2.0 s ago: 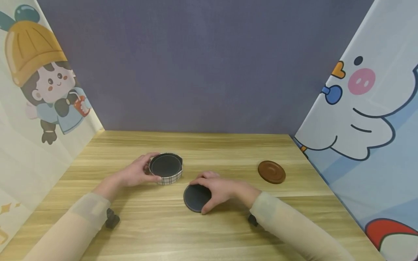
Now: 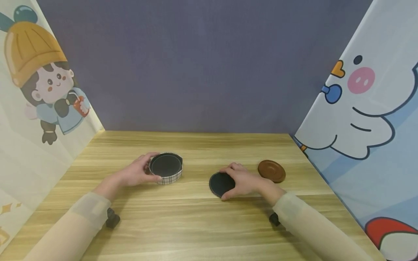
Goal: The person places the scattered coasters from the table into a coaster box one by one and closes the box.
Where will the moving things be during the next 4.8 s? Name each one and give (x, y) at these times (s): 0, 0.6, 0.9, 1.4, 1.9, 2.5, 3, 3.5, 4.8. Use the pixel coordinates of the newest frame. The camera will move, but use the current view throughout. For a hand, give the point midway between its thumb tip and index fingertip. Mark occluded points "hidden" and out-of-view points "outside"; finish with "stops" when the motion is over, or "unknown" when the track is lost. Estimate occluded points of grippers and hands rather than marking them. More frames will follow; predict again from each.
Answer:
black round coaster: (222, 184) (222, 185) (222, 185) (221, 180) (216, 175) (206, 171) (198, 169) (188, 167) (167, 165)
right hand: (222, 185) (223, 186) (223, 187) (222, 181) (217, 175) (207, 171) (198, 169) (188, 167) (165, 165)

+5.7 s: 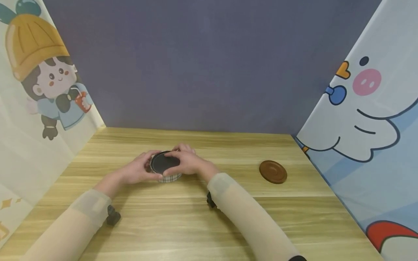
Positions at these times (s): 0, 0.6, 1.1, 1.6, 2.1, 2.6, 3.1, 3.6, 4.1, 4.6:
right hand: (164, 164) (164, 164) (165, 163) (183, 163) (210, 165) (240, 162) (262, 162) (272, 168) stops

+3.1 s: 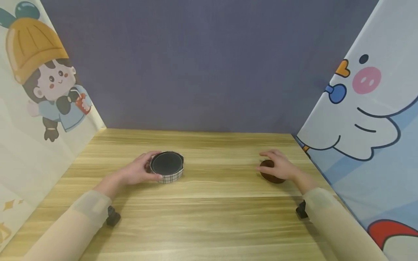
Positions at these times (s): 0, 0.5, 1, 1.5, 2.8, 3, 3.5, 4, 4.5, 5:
brown wooden coaster: (273, 172) (273, 171) (273, 171) (273, 171) (244, 163) (237, 163) (220, 162) (202, 161) (186, 159) (170, 160)
right hand: (262, 161) (272, 167) (272, 170) (273, 170) (244, 162) (237, 162) (221, 162) (204, 161) (187, 159) (172, 160)

